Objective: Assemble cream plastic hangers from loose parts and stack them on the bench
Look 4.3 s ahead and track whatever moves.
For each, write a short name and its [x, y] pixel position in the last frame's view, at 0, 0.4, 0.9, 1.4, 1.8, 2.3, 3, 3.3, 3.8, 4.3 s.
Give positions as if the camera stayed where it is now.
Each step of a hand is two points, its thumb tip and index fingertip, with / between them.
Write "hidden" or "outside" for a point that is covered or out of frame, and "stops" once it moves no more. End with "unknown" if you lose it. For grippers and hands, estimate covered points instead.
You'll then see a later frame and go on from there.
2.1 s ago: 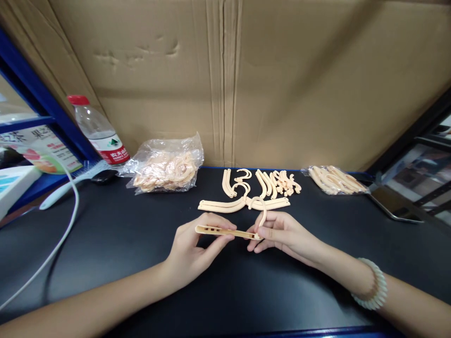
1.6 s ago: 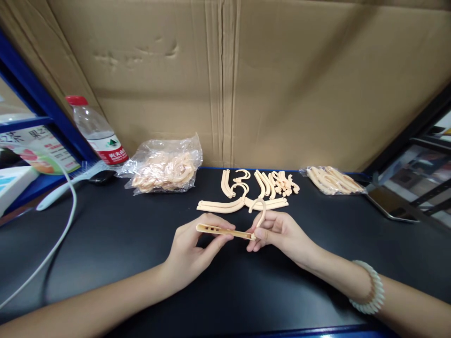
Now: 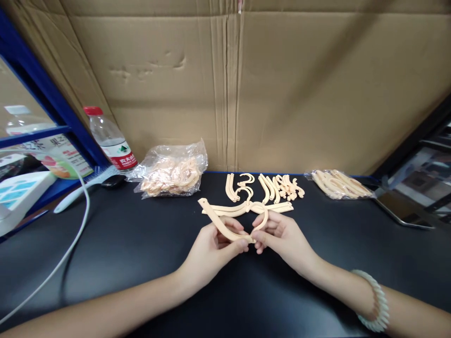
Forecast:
cream plastic hanger arm: [222, 228] [214, 224] [221, 227] [219, 225] [214, 224] [212, 222] [213, 225] [213, 225] [214, 231] [212, 224]
cream plastic hanger hook: [264, 216] [236, 211] [245, 218] [242, 215] [243, 212] [243, 212] [236, 225] [237, 223] [238, 232] [242, 213]
cream plastic hanger arm: [266, 189] [266, 189] [265, 187] [270, 185] [270, 202] [259, 203] [265, 217] [264, 218] [260, 219] [255, 209]
left hand: [250, 243]/[242, 235] [245, 232]/[246, 233] [254, 242]/[251, 247] [252, 235]/[246, 239] [249, 236]/[242, 236] [247, 234]/[242, 235] [248, 241]/[243, 239] [248, 244]/[241, 242] [248, 245]/[246, 242] [246, 233]/[241, 235]
right hand: [251, 235]/[256, 229] [271, 198]/[268, 199] [270, 198]/[262, 200] [271, 190]/[262, 190] [274, 204]/[267, 200] [260, 223]/[259, 221] [252, 236]/[249, 233] [252, 236]/[248, 233] [249, 237]/[248, 239] [244, 237]/[248, 235]

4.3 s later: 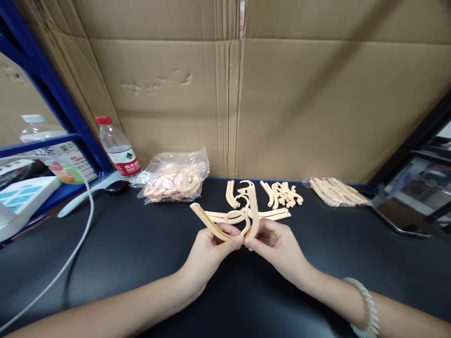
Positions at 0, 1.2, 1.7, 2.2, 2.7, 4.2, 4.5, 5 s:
cream plastic hanger arm: [214, 228] [229, 227] [231, 227] [231, 226] [233, 227] [230, 222] stops
cream plastic hanger hook: [243, 218] [250, 200] stops
cream plastic hanger arm: [255, 214] [270, 229] [270, 229] [266, 226] [265, 224] [267, 218] [272, 218] [272, 218]
left hand: [246, 237]/[241, 240] [219, 226]/[221, 229] [216, 223]/[219, 228] [217, 232]/[233, 216] [228, 237]/[236, 213] [224, 230]/[233, 213] [224, 210]/[229, 200] [231, 185]/[228, 181]
right hand: [245, 242]/[249, 240] [281, 232]/[289, 230] [287, 224]/[288, 225] [265, 231]/[259, 205] [276, 224]/[261, 212] [276, 212]/[264, 210] [276, 200]/[267, 200] [248, 187]/[247, 183]

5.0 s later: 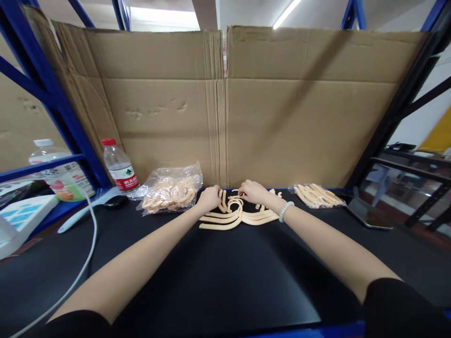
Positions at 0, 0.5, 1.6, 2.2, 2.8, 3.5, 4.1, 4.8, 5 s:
cream plastic hanger arm: [220, 201] hidden [221, 223] [219, 229] [218, 228] [216, 227] [220, 231] stops
cream plastic hanger hook: [239, 192] [241, 176] [251, 222] [248, 218] [250, 219] [252, 219] [249, 217] stops
right hand: [238, 196]/[238, 192] [243, 178]/[242, 179] [247, 225]/[254, 219] [247, 225]/[247, 225] [242, 236]/[244, 235] [242, 238]/[244, 233] [242, 236]/[243, 236] [243, 236]/[246, 238] [240, 237]/[244, 240]

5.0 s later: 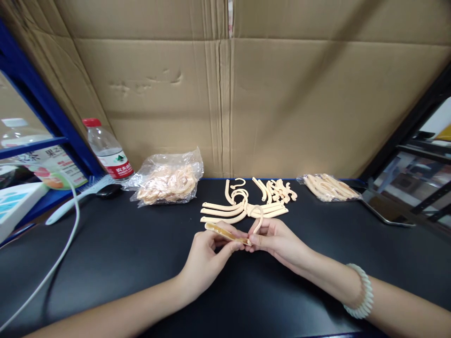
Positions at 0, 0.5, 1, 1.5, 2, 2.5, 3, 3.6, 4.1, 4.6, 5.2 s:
cream plastic hanger arm: [225, 233] [227, 232] [221, 227] [219, 226] [221, 232] [225, 233] [222, 224] [221, 219] [223, 219] [218, 218] [216, 221]
cream plastic hanger hook: [259, 218] [260, 219] [260, 219] [263, 218] [261, 221] [264, 221] [257, 217] [244, 215] [246, 215] [242, 214] [239, 216]
cream plastic hanger arm: [263, 189] [263, 189] [263, 189] [263, 189] [263, 189] [263, 189] [263, 189] [262, 187] [261, 187] [266, 182] [253, 191]
left hand: [244, 241]/[247, 240] [245, 242]/[245, 240] [242, 239]/[238, 234] [238, 236]/[234, 231] [240, 238]/[243, 235] [243, 243]/[245, 238] [242, 233]/[233, 228] [247, 241]/[242, 237] [249, 240]/[243, 238] [245, 236]/[240, 233] [243, 236]/[238, 235]
right hand: [248, 238]/[251, 240] [248, 241]/[252, 241] [249, 239]/[251, 240] [250, 236]/[250, 229] [250, 239]/[248, 236] [247, 243]/[252, 240] [245, 233]/[243, 233] [265, 194]/[260, 195] [262, 197]/[258, 200] [272, 182]/[265, 182] [255, 216]/[255, 192]

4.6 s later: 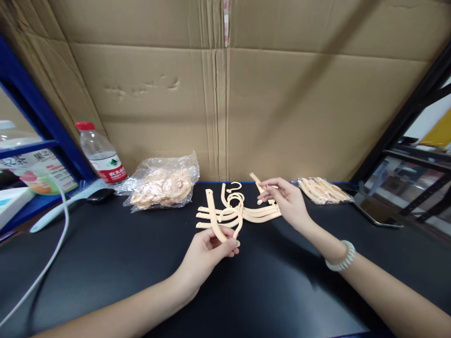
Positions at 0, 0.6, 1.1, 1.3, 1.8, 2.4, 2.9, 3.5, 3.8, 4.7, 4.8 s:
cream plastic hanger arm: [214, 223] [212, 225] [212, 232] [212, 233] [213, 232] [194, 221] [222, 236] [223, 234] [221, 230] stops
cream plastic hanger hook: [237, 218] [236, 220] [226, 231] [226, 232] [225, 233] [234, 209] [251, 219] [243, 207] stops
cream plastic hanger arm: [261, 186] [249, 196] [253, 214] [251, 215] [245, 227] [258, 213] [266, 237] [264, 230] [262, 225] stops
left hand: [241, 241]/[235, 238] [239, 241]/[234, 239] [240, 243]/[235, 246] [239, 247]/[235, 247] [239, 248]/[233, 247] [222, 222]/[217, 224] [219, 228]/[213, 227] [214, 233]/[211, 238] [213, 228]/[210, 234] [209, 220]/[211, 223] [209, 220]/[210, 223]
right hand: [267, 186]/[261, 186] [251, 220]/[251, 196] [240, 241]/[239, 232] [241, 240]/[238, 233] [237, 249]/[237, 245] [254, 217]/[257, 210] [278, 232]/[284, 228] [277, 228]/[280, 229] [277, 221]/[277, 223] [272, 211]/[271, 215] [273, 210]/[271, 214]

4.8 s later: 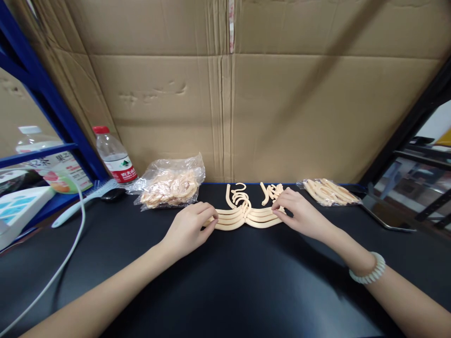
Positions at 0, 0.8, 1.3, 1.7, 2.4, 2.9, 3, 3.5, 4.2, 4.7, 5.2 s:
cream plastic hanger arm: [228, 197] [228, 197] [228, 196] [221, 196] [220, 220] [223, 220] [222, 219] [221, 222] [227, 230] [225, 228] [217, 224]
cream plastic hanger hook: [240, 187] [240, 187] [243, 189] [236, 189] [263, 214] [255, 210] [256, 205] [261, 211] [254, 211] stops
left hand: [214, 219]/[216, 222] [216, 211]/[220, 212] [230, 192]/[227, 188] [226, 190]/[222, 185] [232, 214]/[235, 210] [226, 215]/[221, 216] [224, 215]/[219, 214] [229, 225]/[222, 221] [231, 233]/[232, 229] [232, 231]/[231, 227] [227, 218]/[222, 216]
right hand: [277, 210]/[276, 215] [283, 196]/[280, 199] [248, 190]/[247, 187] [234, 191]/[234, 184] [260, 204]/[248, 205] [254, 225]/[251, 198] [256, 221]/[258, 188] [253, 222]/[253, 219] [248, 228]/[249, 231] [246, 228]/[250, 232] [246, 225]/[246, 229]

